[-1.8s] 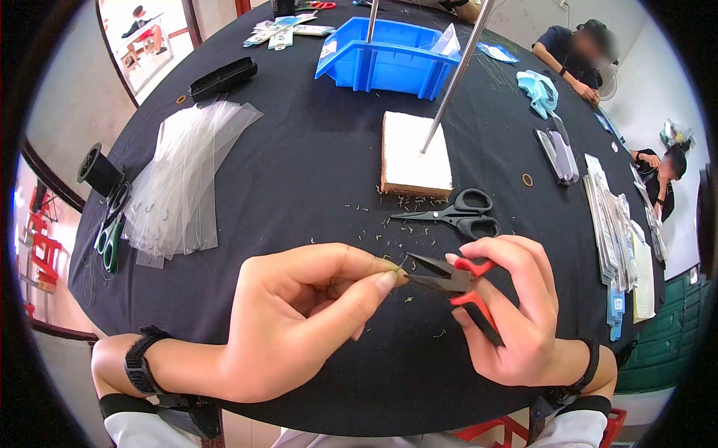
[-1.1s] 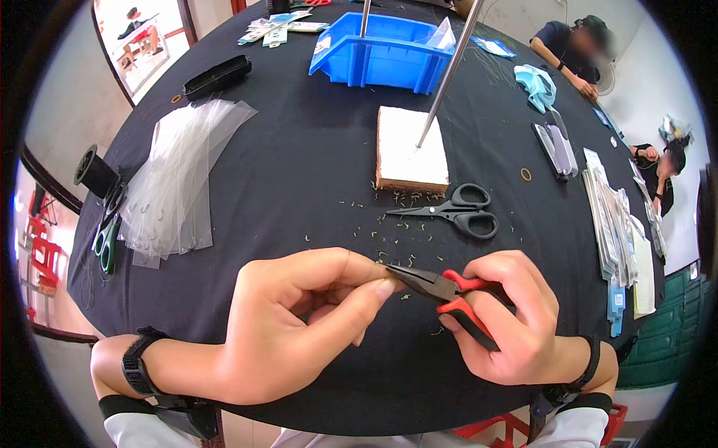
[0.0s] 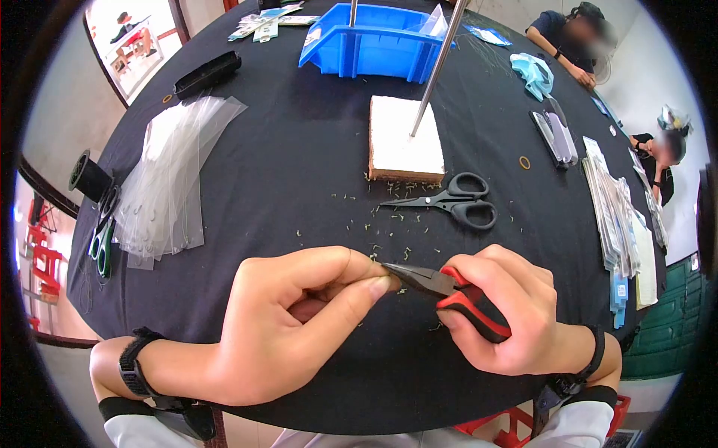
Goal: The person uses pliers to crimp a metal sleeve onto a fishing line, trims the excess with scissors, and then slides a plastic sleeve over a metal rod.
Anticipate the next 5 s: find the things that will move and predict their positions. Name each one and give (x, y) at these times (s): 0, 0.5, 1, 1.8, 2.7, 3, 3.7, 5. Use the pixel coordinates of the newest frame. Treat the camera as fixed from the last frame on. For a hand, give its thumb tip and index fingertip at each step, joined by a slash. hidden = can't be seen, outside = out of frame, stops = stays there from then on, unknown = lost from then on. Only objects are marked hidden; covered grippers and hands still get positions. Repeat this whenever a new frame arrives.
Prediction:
red-handled needle-nose pliers: (450, 288) (444, 283) (435, 288) (448, 284) (459, 277) (450, 259) (467, 281) (454, 292)
fishing line with hook and sleeve: (388, 272) (383, 272) (378, 277) (387, 272) (393, 272) (422, 321) (424, 335) (373, 248)
left hand: (370, 289)/(376, 288) (372, 288)/(377, 287) (375, 288)/(377, 292) (378, 281)/(380, 290) (380, 289)/(388, 292) (392, 334)/(400, 335) (394, 346)/(399, 339) (355, 258)/(355, 256)
right hand: (439, 312)/(455, 270) (436, 307)/(448, 273) (433, 313)/(442, 278) (442, 314)/(448, 279) (459, 295)/(460, 244) (458, 309)/(436, 275) (446, 327)/(435, 325) (458, 327)/(433, 315)

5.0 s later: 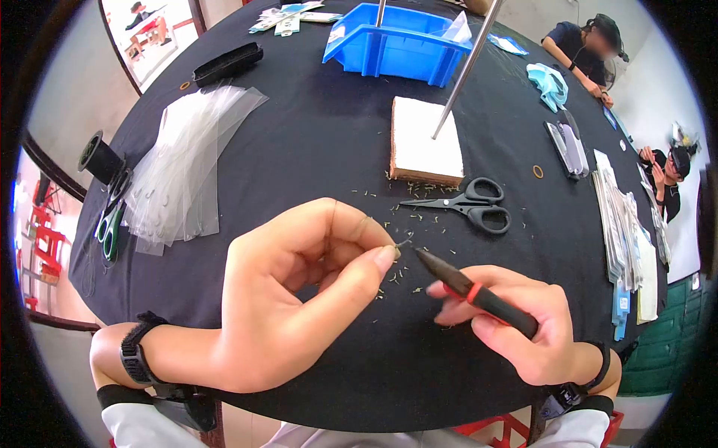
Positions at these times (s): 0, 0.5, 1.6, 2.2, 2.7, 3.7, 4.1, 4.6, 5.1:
red-handled needle-nose pliers: (471, 291) (467, 307) (459, 311) (454, 303) (452, 303) (459, 297) (461, 301) (465, 292) (470, 280)
fishing line with hook and sleeve: (402, 243) (411, 255) (415, 283) (411, 275) (409, 275) (408, 269) (412, 273) (415, 261) (404, 249)
left hand: (385, 252)/(382, 250) (377, 276)/(379, 265) (410, 288)/(398, 280) (408, 278)/(395, 277) (406, 279)/(391, 280) (405, 274)/(390, 275) (406, 281)/(394, 279) (405, 269)/(400, 267) (392, 258)/(390, 258)
right hand: (473, 326)/(450, 314) (467, 342)/(446, 327) (448, 346)/(456, 326) (464, 336)/(448, 337) (450, 340)/(451, 323) (461, 334)/(458, 324) (459, 336)/(464, 324) (473, 321)/(468, 326) (465, 319)/(467, 294)

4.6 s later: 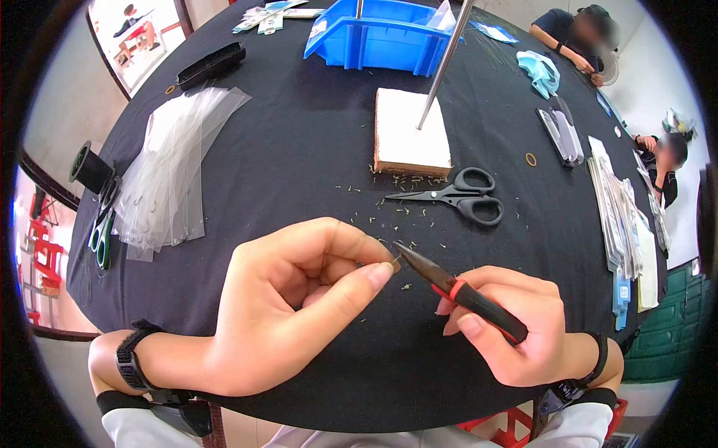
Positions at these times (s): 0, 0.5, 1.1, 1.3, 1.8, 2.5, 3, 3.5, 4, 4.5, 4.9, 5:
red-handled needle-nose pliers: (454, 289) (459, 275) (457, 278) (454, 281) (452, 283) (456, 287) (457, 288) (458, 288) (451, 282) (443, 287) (452, 285) (459, 284)
fishing line with hook and sleeve: (396, 259) (385, 246) (386, 251) (386, 252) (390, 258) (393, 268) (390, 270) (395, 269) (391, 268) (385, 272) (390, 269) (390, 265)
left hand: (385, 268)/(381, 266) (372, 256)/(371, 256) (364, 272)/(361, 265) (366, 271)/(363, 264) (377, 272)/(376, 269) (383, 281)/(378, 292) (383, 282)/(388, 300) (385, 282)/(390, 300) (380, 284)/(379, 299) (380, 285)/(374, 304) (377, 283)/(372, 308) (378, 280)/(374, 301)
right hand: (463, 319)/(458, 324) (455, 317)/(456, 291) (463, 314)/(468, 288) (461, 315)/(468, 292) (452, 319)/(462, 302) (440, 322)/(474, 288) (444, 314)/(467, 269) (444, 313)/(463, 277) (444, 305)/(459, 274) (438, 306)/(453, 279) (443, 307)/(460, 278) (447, 308)/(465, 277)

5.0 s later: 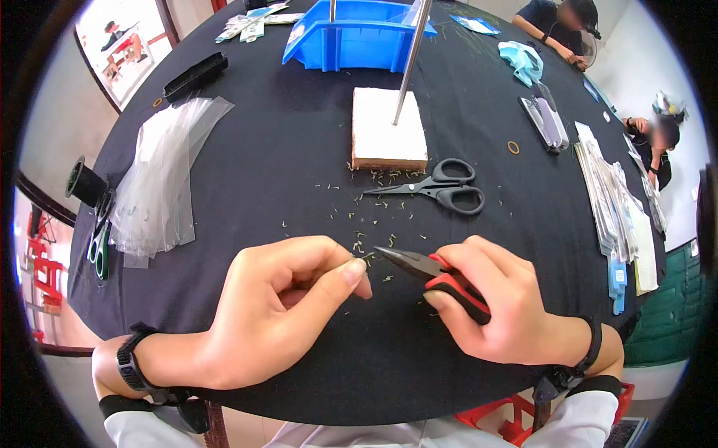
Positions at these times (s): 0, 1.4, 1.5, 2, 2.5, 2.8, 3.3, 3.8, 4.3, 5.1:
red-handled needle-nose pliers: (439, 273) (457, 262) (441, 268) (433, 274) (425, 280) stops
fishing line with hook and sleeve: (366, 256) (354, 235) (366, 248) (394, 282) (396, 288) (393, 288) (389, 289) (389, 294) (391, 290) (394, 289)
left hand: (354, 272)/(353, 292) (338, 247)/(339, 246) (347, 255)/(347, 253) (374, 288)/(374, 281) (373, 294)/(373, 284) (372, 295)/(370, 286) (368, 295)/(367, 287) (371, 300)/(370, 289) (368, 297)/(370, 287) (371, 299)/(376, 288)
right hand: (428, 298)/(444, 266) (445, 289)/(473, 291) (440, 295)/(462, 286) (403, 293)/(404, 284) (406, 300)/(402, 299) (404, 300)/(402, 298) (403, 296)/(404, 291) (405, 298)/(403, 294) (414, 291)/(405, 288) (407, 293)/(412, 285)

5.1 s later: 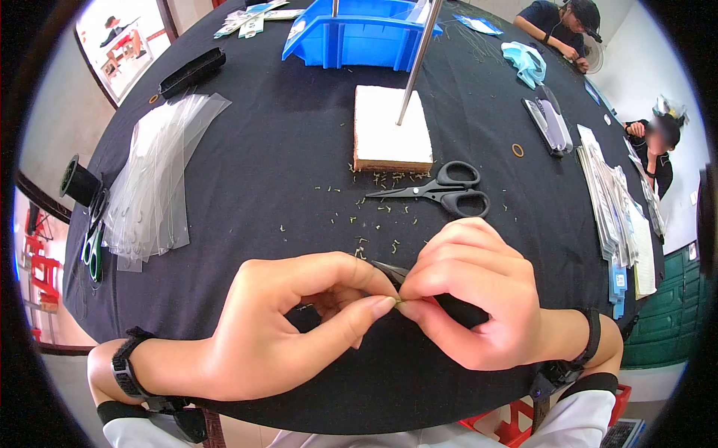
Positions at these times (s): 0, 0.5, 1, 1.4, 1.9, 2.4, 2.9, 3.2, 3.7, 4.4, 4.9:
black scissors: (436, 192) (436, 192) (438, 191) (446, 196) (430, 237) (432, 252) stops
fishing line with hook and sleeve: (399, 300) (394, 305) (381, 273) (366, 242) (347, 214) (353, 225) (354, 227) (352, 226) (349, 221) (343, 219) (343, 218)
left hand: (375, 311)/(380, 298) (371, 315)/(371, 304) (364, 277)/(364, 274) (349, 242)/(353, 243) (321, 209)/(328, 221) (329, 222)/(338, 228) (330, 224)/(339, 236) (330, 223)/(338, 235) (324, 216)/(333, 228) stops
right hand: (412, 303)/(419, 297) (413, 305)/(411, 302) (467, 203)/(460, 179) (472, 216)/(465, 193) (435, 320)/(425, 265) (433, 320)/(427, 270) (430, 304)/(425, 268) (430, 304)/(428, 270) (425, 308)/(430, 274) (429, 301)/(426, 271) (433, 295)/(426, 268)

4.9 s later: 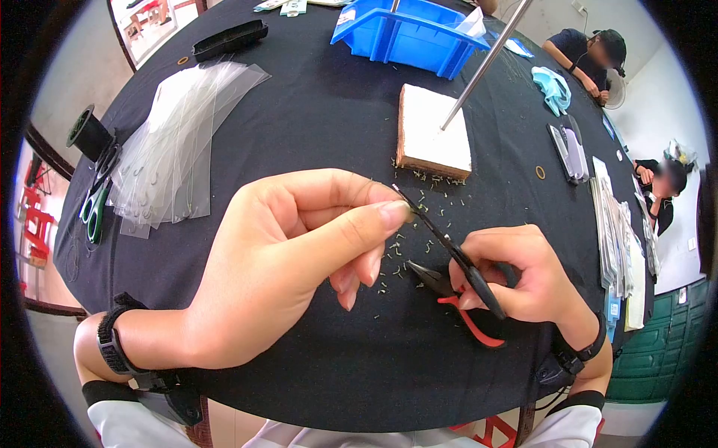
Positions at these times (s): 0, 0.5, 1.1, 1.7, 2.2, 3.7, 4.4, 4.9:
black scissors: (457, 254) (455, 254) (458, 203) (457, 258) (455, 256) (453, 253) (446, 208) (446, 208)
fishing line with hook and sleeve: (413, 211) (412, 212) (425, 226) (421, 215) (416, 208) (408, 204) (443, 258) (457, 218)
left hand: (397, 200)/(392, 219) (395, 200)/(394, 216) (413, 217)/(406, 223) (402, 204)/(401, 219) (392, 199)/(395, 212) (389, 197)/(386, 211) (428, 257)/(428, 253) (370, 135)/(401, 170)
right hand: (464, 298)/(458, 271) (456, 297)/(454, 272) (478, 235)/(485, 212) (474, 318)/(459, 279) (467, 311)/(456, 276) (461, 291)/(458, 270) (442, 290)/(462, 253) (463, 223)/(466, 233)

